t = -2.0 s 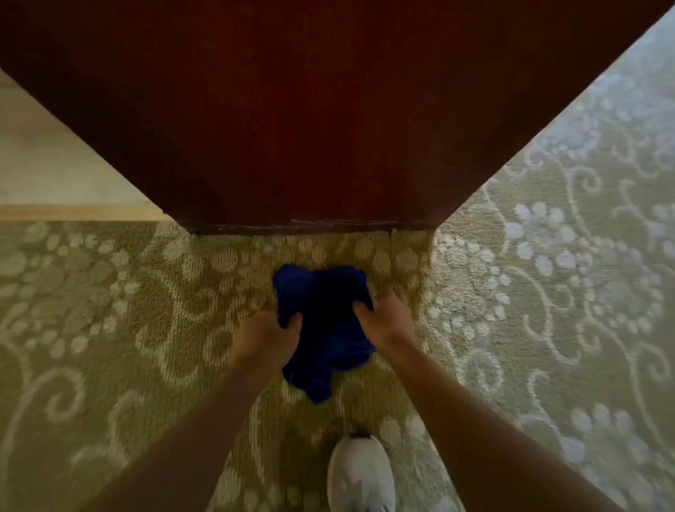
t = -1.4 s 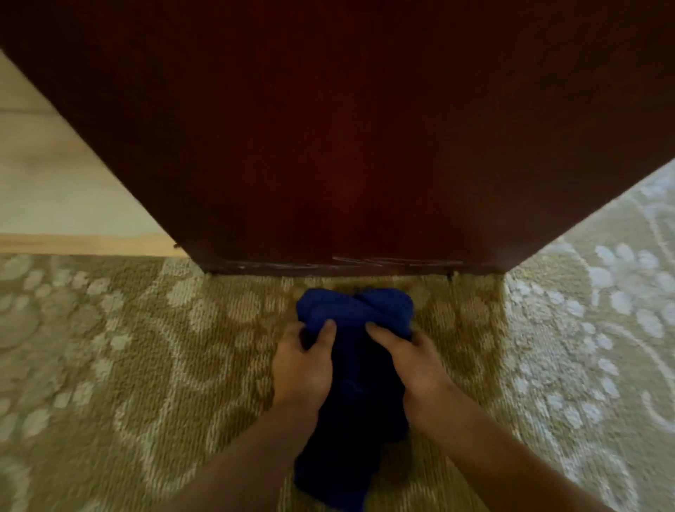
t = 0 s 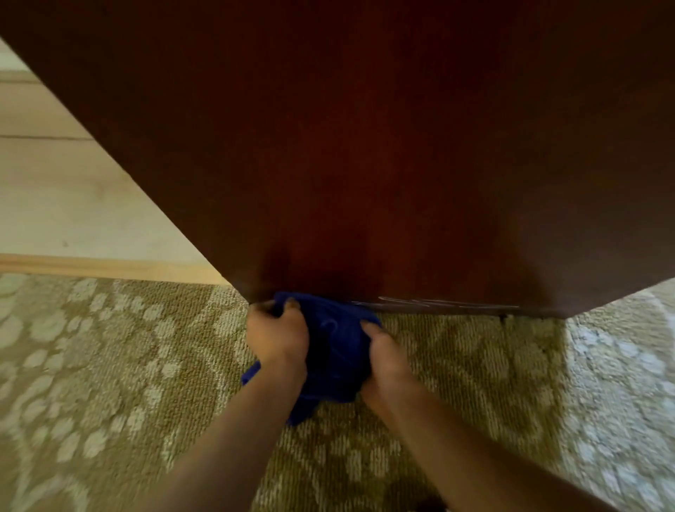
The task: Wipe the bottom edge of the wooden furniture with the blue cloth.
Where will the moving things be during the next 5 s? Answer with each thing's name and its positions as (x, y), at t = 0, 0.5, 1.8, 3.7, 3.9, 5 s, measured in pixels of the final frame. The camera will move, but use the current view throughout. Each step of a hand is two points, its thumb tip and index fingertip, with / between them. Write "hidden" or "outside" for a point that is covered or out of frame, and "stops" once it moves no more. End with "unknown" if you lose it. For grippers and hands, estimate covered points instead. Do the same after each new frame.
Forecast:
blue cloth: (329, 350) (326, 343) (301, 317) (310, 340) (318, 343) (423, 347)
left hand: (283, 298)/(278, 299) (276, 301)/(263, 299) (259, 281)/(266, 272) (262, 307)/(268, 310) (275, 307)/(276, 300) (400, 302)/(380, 302)
right hand: (347, 321)/(344, 323) (345, 319)/(344, 316) (334, 288)/(339, 284) (336, 311)/(338, 306) (343, 311)/(338, 306) (463, 308)/(457, 307)

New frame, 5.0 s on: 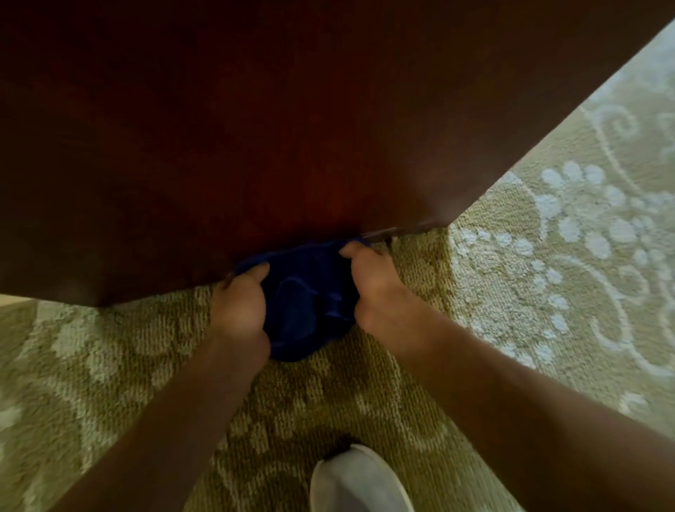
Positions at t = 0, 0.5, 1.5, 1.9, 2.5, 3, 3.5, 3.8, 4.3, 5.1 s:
blue cloth: (307, 298) (336, 293) (419, 265) (410, 268) (413, 269) (489, 286) (561, 348) (563, 336) (563, 247) (511, 172)
left hand: (267, 259)/(257, 262) (299, 269)/(300, 273) (385, 246)/(380, 243) (378, 253)/(378, 254) (374, 260)/(371, 265) (405, 219)/(371, 221) (527, 308)/(478, 297) (541, 307)/(533, 298) (597, 195)/(541, 202) (496, 153)/(504, 149)
right hand: (336, 246)/(337, 245) (365, 246)/(366, 245) (450, 227)/(448, 223) (440, 235)/(435, 231) (439, 243)/(435, 232) (544, 227)/(531, 205) (597, 266)/(574, 264) (558, 302)/(563, 299) (586, 202)/(568, 194) (500, 118)/(485, 126)

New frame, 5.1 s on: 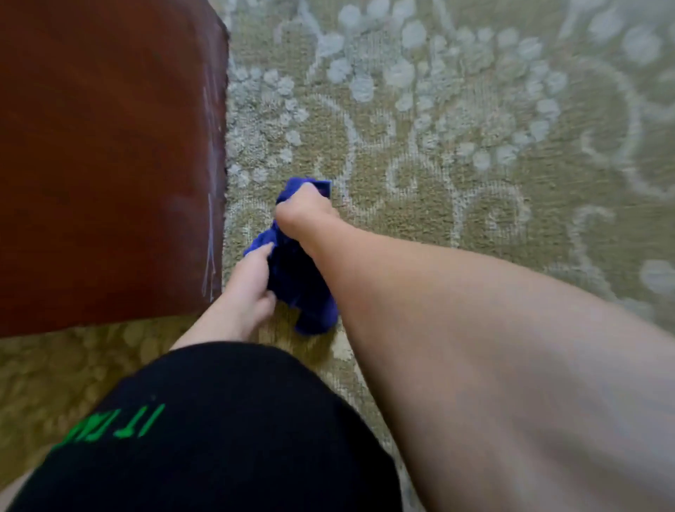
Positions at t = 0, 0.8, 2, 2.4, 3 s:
blue cloth: (295, 269) (246, 250) (233, 275) (186, 279) (194, 268)
left hand: (280, 246)/(291, 242) (213, 257)/(238, 271) (206, 297)/(215, 295) (160, 307)/(158, 296) (169, 298)/(168, 289)
right hand: (284, 209)/(295, 205) (217, 206)/(231, 212) (203, 255)/(208, 254) (163, 245)/(167, 243) (178, 240)/(179, 237)

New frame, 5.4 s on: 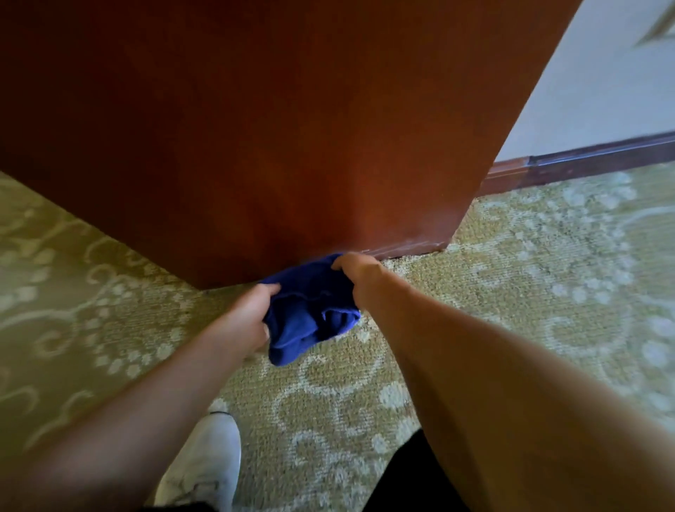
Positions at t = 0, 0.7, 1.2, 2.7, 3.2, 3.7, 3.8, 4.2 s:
blue cloth: (310, 307) (329, 298) (331, 295) (403, 255) (432, 256) (417, 213) (417, 227) (407, 244)
left hand: (285, 291)/(295, 294) (293, 267)/(287, 280) (299, 271)/(299, 276) (380, 239)/(386, 240) (411, 243)/(416, 245) (379, 201)/(389, 196) (388, 216)/(395, 214) (379, 216)/(386, 221)
right hand: (337, 269)/(335, 275) (341, 267)/(343, 268) (349, 270)/(347, 268) (436, 231)/(437, 230) (465, 231)/(469, 230) (461, 183)/(457, 185) (454, 205)/(451, 197) (439, 209)/(431, 211)

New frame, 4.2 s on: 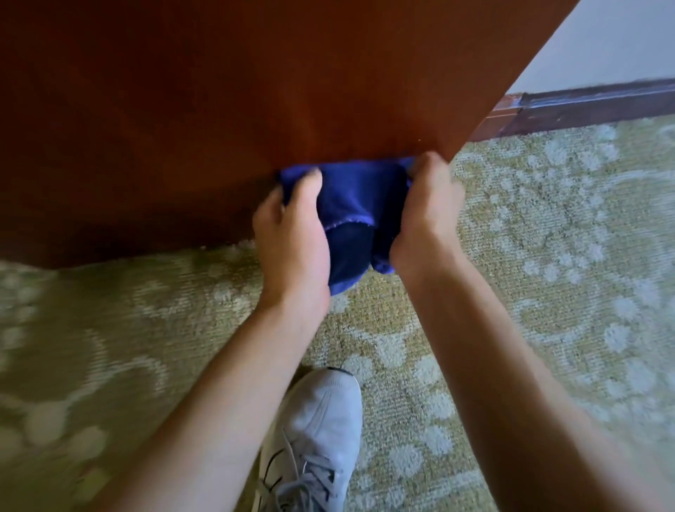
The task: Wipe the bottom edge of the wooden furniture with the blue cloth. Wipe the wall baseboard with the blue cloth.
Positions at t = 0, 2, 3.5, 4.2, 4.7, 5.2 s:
blue cloth: (358, 214) (487, 233) (436, 205) (437, 231) (507, 190) (495, 184)
left hand: (316, 169)/(328, 177) (476, 227)/(491, 213) (412, 214)/(395, 216) (412, 238)/(403, 234) (477, 176)/(477, 170) (469, 149)/(463, 132)
right hand: (407, 162)/(395, 164) (495, 160)/(473, 170) (423, 142)/(416, 142) (425, 179)/(426, 175) (526, 138)/(510, 140) (511, 171)/(494, 175)

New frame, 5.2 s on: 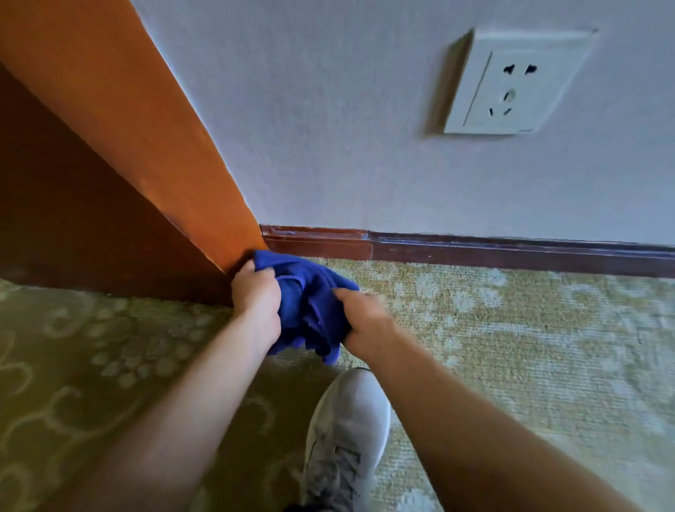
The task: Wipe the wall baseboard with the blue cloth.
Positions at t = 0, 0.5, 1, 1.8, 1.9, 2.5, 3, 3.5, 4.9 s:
blue cloth: (308, 302) (309, 271) (344, 267) (312, 272) (304, 274) (320, 274) (323, 274) (382, 283) (411, 270)
left hand: (271, 270)/(277, 255) (338, 254)/(331, 234) (364, 259)/(369, 241) (281, 259)/(277, 252) (280, 255)/(276, 258) (284, 250)/(283, 250) (289, 259)/(293, 249) (353, 266)/(361, 258) (374, 239)/(369, 241)
right hand: (328, 294)/(329, 293) (345, 283)/(337, 281) (379, 276)/(372, 278) (327, 258)/(325, 256) (311, 257)/(313, 255) (344, 258)/(339, 256) (352, 256)/(348, 252) (412, 260)/(409, 260) (423, 259)/(416, 256)

